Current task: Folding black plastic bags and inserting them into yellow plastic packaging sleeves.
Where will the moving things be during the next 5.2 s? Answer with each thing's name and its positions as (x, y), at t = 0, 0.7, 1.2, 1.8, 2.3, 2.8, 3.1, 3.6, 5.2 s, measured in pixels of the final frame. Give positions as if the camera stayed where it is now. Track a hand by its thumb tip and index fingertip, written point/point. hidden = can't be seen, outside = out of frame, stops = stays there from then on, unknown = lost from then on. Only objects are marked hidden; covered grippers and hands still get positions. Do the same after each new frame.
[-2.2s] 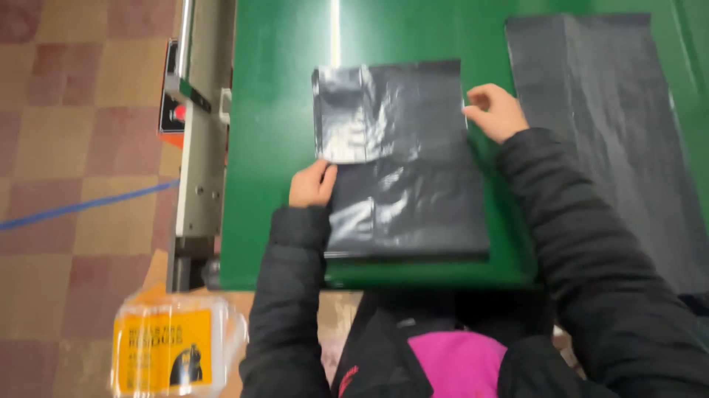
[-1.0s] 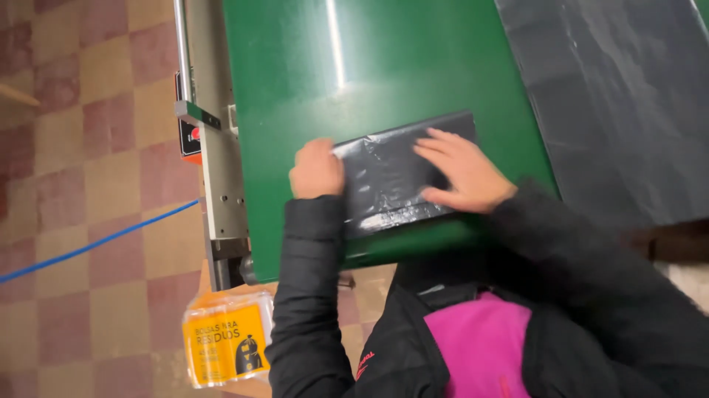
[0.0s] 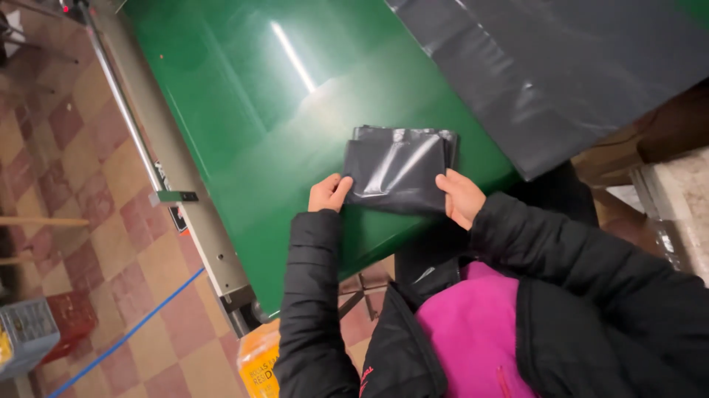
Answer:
black plastic bag: (399, 169) (346, 176) stops
black plastic bag: (548, 66) (541, 24) (493, 59) (466, 64) (501, 81) (511, 79) (504, 75) (557, 92) hidden
yellow packaging sleeve: (260, 365) hidden hidden hidden hidden hidden hidden hidden (286, 359)
left hand: (344, 178)/(345, 191) (515, 167)/(530, 133) (427, 93)/(420, 83) (410, 97)/(403, 107) (412, 95)/(406, 112) (452, 141)/(438, 115) (456, 157)/(446, 142) (489, 50)/(502, 98) (328, 350)/(316, 358)
right hand: (437, 185)/(425, 178) (551, 178)/(538, 155) (578, 45)/(601, 10) outside (587, 49)/(576, 32) (618, 81)/(586, 70) (506, 152)/(491, 93) (571, 145)/(561, 133) unknown

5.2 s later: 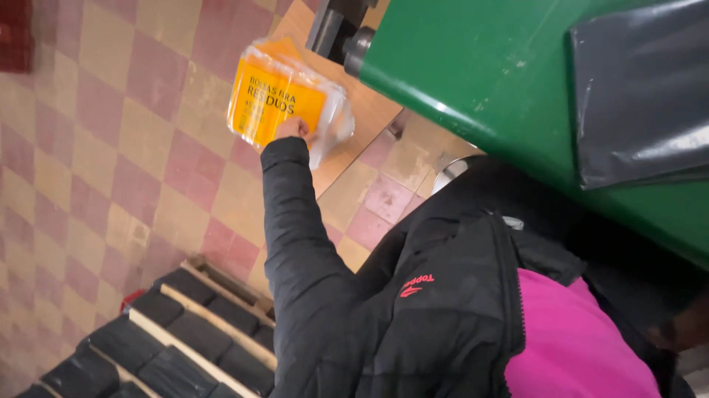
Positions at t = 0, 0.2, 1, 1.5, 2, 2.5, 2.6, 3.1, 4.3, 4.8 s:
yellow packaging sleeve: (279, 103) (278, 106) outside outside outside outside outside outside outside outside
left hand: (318, 139)/(303, 133) (311, 133)/(302, 135) (388, 43)/(392, 31) outside outside outside outside outside (704, 337)/(669, 342) outside

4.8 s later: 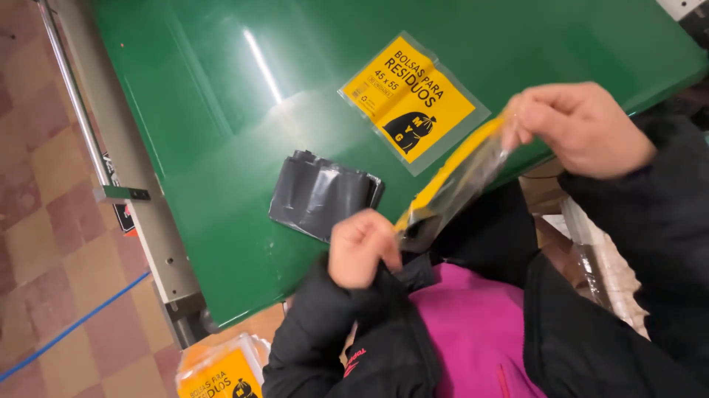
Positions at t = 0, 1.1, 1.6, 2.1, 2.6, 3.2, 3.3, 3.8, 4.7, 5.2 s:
black plastic bag: (325, 197) (456, 183) (474, 178) (436, 183) (423, 171) (438, 247) (441, 256) (461, 154) hidden hidden
yellow packaging sleeve: (456, 177) (546, 46) (546, 46) (546, 46) (546, 46) (546, 46) (546, 46) (546, 46) hidden hidden
yellow packaging sleeve: (410, 102) (422, 78) (415, 83) (420, 66) (416, 63) (427, 157) (432, 175) (505, 119) (540, 26) (546, 23)
left hand: (380, 228)/(384, 237) (425, 143)/(419, 128) (420, 128)/(417, 125) (439, 120)/(440, 113) (377, 148)/(368, 147) (398, 238)/(393, 247) (400, 254)/(394, 264) (390, 162)/(390, 184) (545, 47)/(541, 21) (556, 69)/(556, 26)
right hand: (530, 119)/(532, 147) (481, 175)/(493, 162) (504, 180)/(511, 151) (454, 168)/(460, 135) (465, 122)/(467, 120) (481, 207)/(478, 215) (485, 224)/(484, 232) (547, 101)/(538, 115) (578, 68)/(576, 72) (578, 63)/(589, 55)

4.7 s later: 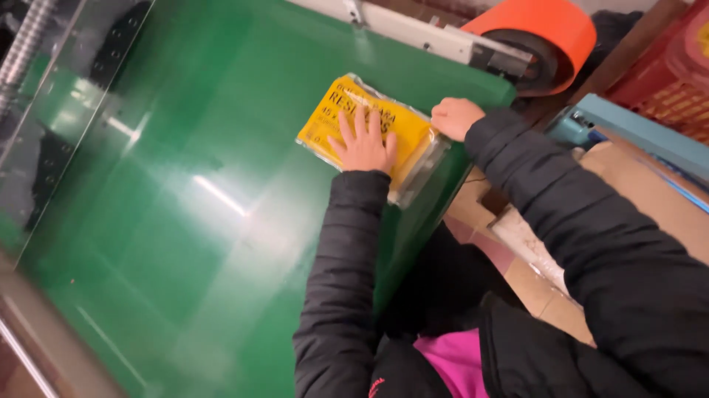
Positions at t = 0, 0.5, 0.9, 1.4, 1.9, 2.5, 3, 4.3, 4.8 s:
yellow packaging sleeve: hidden hidden hidden hidden hidden (658, 282) (661, 280) (706, 266) (679, 270)
yellow packaging sleeve: (369, 133) (371, 131) (365, 132) (500, 228) (626, 274) (599, 231) (604, 220) (626, 195) (620, 190)
blue heat sealer arm: (648, 133) (648, 133) (648, 133) (648, 133) (648, 133) (648, 133) (648, 133) (648, 133) outside
left hand: (389, 135)/(374, 118) (411, 143)/(389, 114) (401, 142)/(381, 112) (448, 204)/(428, 149) (589, 245)/(595, 229) (590, 174)/(580, 177) (592, 154)/(580, 153) (634, 196)/(639, 155) (689, 289)/outside
right hand: (435, 121)/(437, 122) (429, 123)/(434, 112) (421, 117)/(433, 98) (436, 184)/(394, 145) outside outside outside outside outside

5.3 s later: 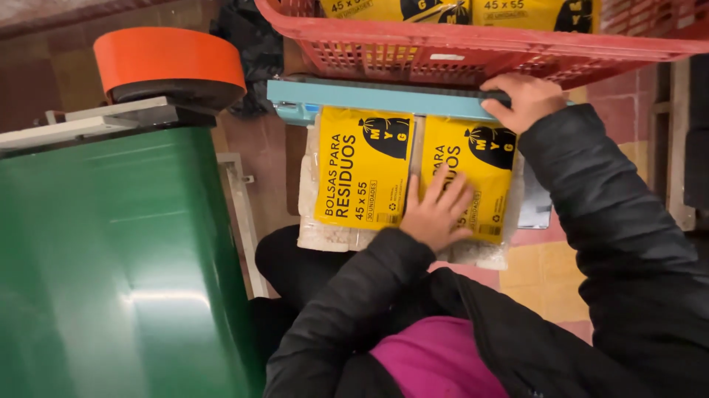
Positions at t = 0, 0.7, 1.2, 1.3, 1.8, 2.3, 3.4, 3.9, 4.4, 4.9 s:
yellow packaging sleeve: (470, 177) (471, 179) (470, 175) (470, 175) (473, 174) (514, 179) (506, 48) (487, 9) hidden hidden
yellow packaging sleeve: (363, 168) (363, 168) (373, 169) (370, 172) (379, 172) (376, 178) (486, 60) hidden hidden hidden
blue heat sealer arm: (421, 99) (414, 97) (421, 108) (420, 119) (416, 211) (416, 211) (416, 211) (416, 211) hidden hidden
left hand: (469, 232)/(467, 186) (439, 250)/(449, 234) (347, 178)/(321, 164) (342, 170)/(315, 161) (349, 159)/(324, 143) (344, 179)/(340, 177) (299, 330)/(256, 287) (297, 390)/(281, 365) outside outside
right hand: (485, 102)/(487, 85) (498, 93)/(501, 87) (499, 86)/(499, 86) (501, 83)/(499, 82) (497, 178)/(523, 156) (533, 179)/(537, 155) (573, 55)/(504, 7) (337, 207)/(337, 206) outside outside

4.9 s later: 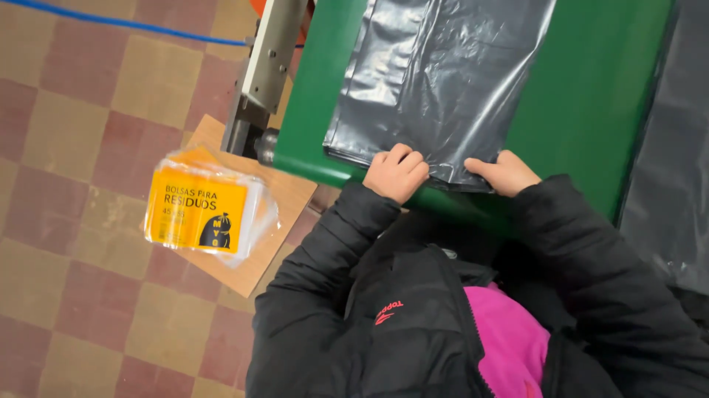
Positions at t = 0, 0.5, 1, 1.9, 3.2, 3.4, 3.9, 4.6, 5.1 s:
black plastic bag: (438, 83) (434, 96) (475, 90) (467, 29) (486, 108) (495, 112) (515, 138) (513, 124) (513, 124)
black plastic bag: (670, 166) (670, 166) (670, 166) (670, 166) (670, 166) (670, 166) (670, 166) outside (665, 126)
left hand: (422, 177)/(423, 165) (394, 184)/(393, 153) (368, 179)/(376, 164) (407, 23)/(401, 24) (439, 125)/(445, 77) (392, 159)/(403, 117) (446, 97)/(430, 111) (597, 236)/(627, 230) (619, 98)/(602, 89)
right hand: (471, 160)/(487, 180) (506, 136)/(487, 153) (518, 190)/(521, 175) outside (468, 110)/(489, 76) (488, 140)/(512, 107) (509, 166)/(500, 158) (596, 270)/(603, 257) outside

